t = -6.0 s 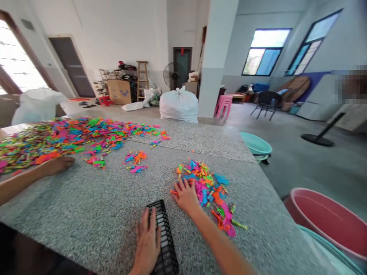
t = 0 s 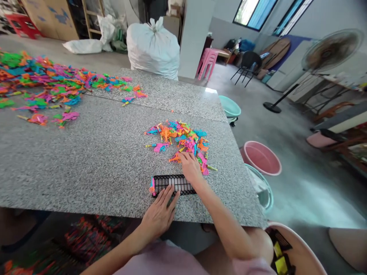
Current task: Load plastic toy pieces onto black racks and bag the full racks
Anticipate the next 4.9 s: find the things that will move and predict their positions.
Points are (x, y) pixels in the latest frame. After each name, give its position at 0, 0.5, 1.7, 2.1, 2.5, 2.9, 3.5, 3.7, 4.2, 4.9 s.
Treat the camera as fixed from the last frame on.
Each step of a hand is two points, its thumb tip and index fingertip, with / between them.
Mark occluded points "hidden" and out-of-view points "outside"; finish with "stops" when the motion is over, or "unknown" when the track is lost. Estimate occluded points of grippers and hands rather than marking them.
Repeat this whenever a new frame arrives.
orange and pink toy guns: (176, 157) (172, 154) (165, 173) stops
blue and pink toy guns: hidden hidden hidden (193, 151) (199, 152) (187, 176) (162, 193) (161, 188) (159, 187) (161, 191)
left hand: (173, 209)/(180, 195) (158, 202)/(152, 195) (158, 198)/(156, 196) (153, 194)/(156, 175) (156, 189)/(164, 176) (153, 194)/(156, 192) (153, 196)/(159, 189) (156, 195)/(161, 184) (152, 195)/(155, 188) (155, 195)/(160, 189)
right hand: (179, 165)/(174, 159) (176, 160)/(172, 156) (183, 167)/(181, 156) (196, 152)/(190, 154) (190, 162)/(187, 162) (174, 185)/(172, 184) (158, 200)/(156, 195) (155, 198)/(155, 194) (155, 199)/(153, 194) (205, 162)/(201, 162)

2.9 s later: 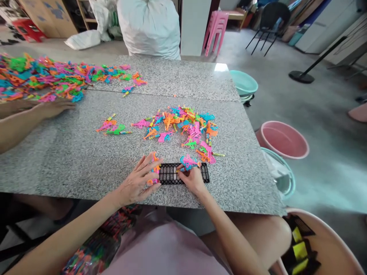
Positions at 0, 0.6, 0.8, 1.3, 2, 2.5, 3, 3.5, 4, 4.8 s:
blue and pink toy guns: (188, 163) (163, 181) (161, 176) (160, 175) (160, 180) stops
green and pink toy guns: (191, 144) (191, 144) (191, 144) (191, 144) (191, 144) (188, 164) (162, 165) (160, 162) (162, 165) (162, 165)
orange and pink toy guns: (205, 154) (205, 154) (205, 154) (205, 154) (205, 154) (205, 154) (205, 154) (205, 154) (210, 160) (173, 179)
left hand: (157, 181)/(159, 180) (156, 184)/(161, 177) (159, 182)/(162, 172) (155, 182)/(157, 176) (158, 182)/(163, 176) (159, 185)/(162, 178) (159, 186)/(164, 178) (157, 186)/(164, 174) (160, 183)/(163, 174) (161, 191)/(162, 177)
right hand: (179, 172)/(177, 171) (164, 186)/(162, 181) (161, 185)/(161, 181) (160, 185)/(159, 181) (212, 147)/(208, 147) (179, 165)/(179, 163) (164, 166)/(160, 160) (159, 166)/(158, 162) (220, 158)/(215, 158) (165, 186)/(166, 180)

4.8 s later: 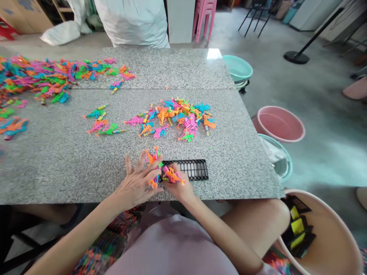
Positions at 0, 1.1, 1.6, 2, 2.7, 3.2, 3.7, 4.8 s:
orange and pink toy guns: (172, 175) (160, 178) (160, 178) (160, 178) (160, 178) hidden hidden hidden
green and pink toy guns: (188, 136) (174, 149) (175, 149) (169, 160) (161, 157) (161, 157) (161, 157) hidden
blue and pink toy guns: hidden hidden hidden (190, 143) (193, 150) (172, 174) (164, 176) (162, 180)
orange and blue toy guns: (209, 122) (209, 122) (209, 122) (209, 122) (209, 122) (209, 122) (209, 122) (175, 160)
right hand: (165, 182)/(166, 176) (184, 148)/(179, 147) (185, 145)/(180, 145) (164, 163)/(162, 162) (197, 137)/(193, 140) (168, 182)/(169, 179) (166, 185)/(164, 179) (169, 166)/(167, 162)

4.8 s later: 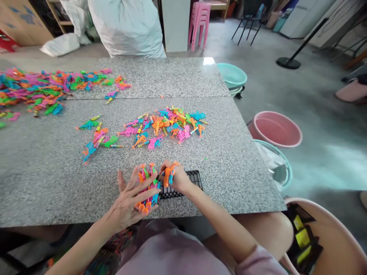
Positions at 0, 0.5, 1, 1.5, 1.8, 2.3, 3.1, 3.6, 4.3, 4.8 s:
orange and blue toy guns: (169, 175) (155, 176) (155, 172) (155, 172) (155, 172) (155, 172) (155, 172) hidden hidden hidden
pink toy guns: (183, 134) (183, 134) (189, 138) (170, 187) (168, 186) (157, 193) stops
blue and orange toy guns: hidden hidden hidden (189, 154) (189, 154) (189, 154) (185, 172) (161, 171) (159, 173) (159, 173)
pink toy guns: hidden hidden hidden (179, 132) (179, 132) (179, 132) (179, 132) (179, 132) (179, 132) (187, 145)
left hand: (152, 201)/(159, 191) (153, 200)/(160, 191) (152, 199)/(159, 189) (153, 198)/(160, 188) (153, 196)/(159, 188) (157, 195)/(163, 186) (152, 194)/(161, 188) (153, 196)/(163, 189) (156, 195)/(163, 190) (156, 194)/(161, 190)
right hand: (163, 179)/(161, 175) (164, 170)/(158, 165) (196, 151)/(193, 151) (165, 198)/(165, 196) (162, 196)/(164, 194) (176, 177)/(174, 178) (179, 175)/(178, 173) (164, 177)/(157, 171) (171, 161)/(163, 156) (184, 155)/(182, 155)

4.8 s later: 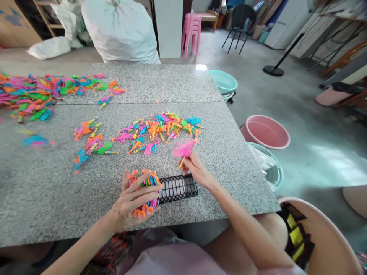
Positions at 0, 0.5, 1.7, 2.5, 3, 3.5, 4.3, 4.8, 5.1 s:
pink toy guns: (183, 150) (173, 202) (165, 200) (159, 201) stops
orange and blue toy guns: (196, 132) (196, 132) (196, 132) (193, 137) (185, 156) stops
green and orange toy guns: hidden hidden hidden (186, 128) (178, 126) (196, 155) (269, 222) (288, 227) (270, 213)
left hand: (153, 201)/(158, 197) (155, 202)/(158, 197) (162, 202)/(163, 190) (158, 206)/(164, 196) (157, 205)/(164, 196) (160, 219)/(164, 190) (278, 237)/(257, 211) (293, 244)/(280, 223) (277, 224)/(268, 210)
right hand: (181, 160)/(179, 160) (165, 200)/(164, 198) (164, 202)/(161, 203) (187, 146)/(190, 140) (186, 134)/(180, 135) (197, 165)/(196, 165) (282, 230)/(289, 216) (288, 231)/(276, 206) (269, 213)/(259, 204)

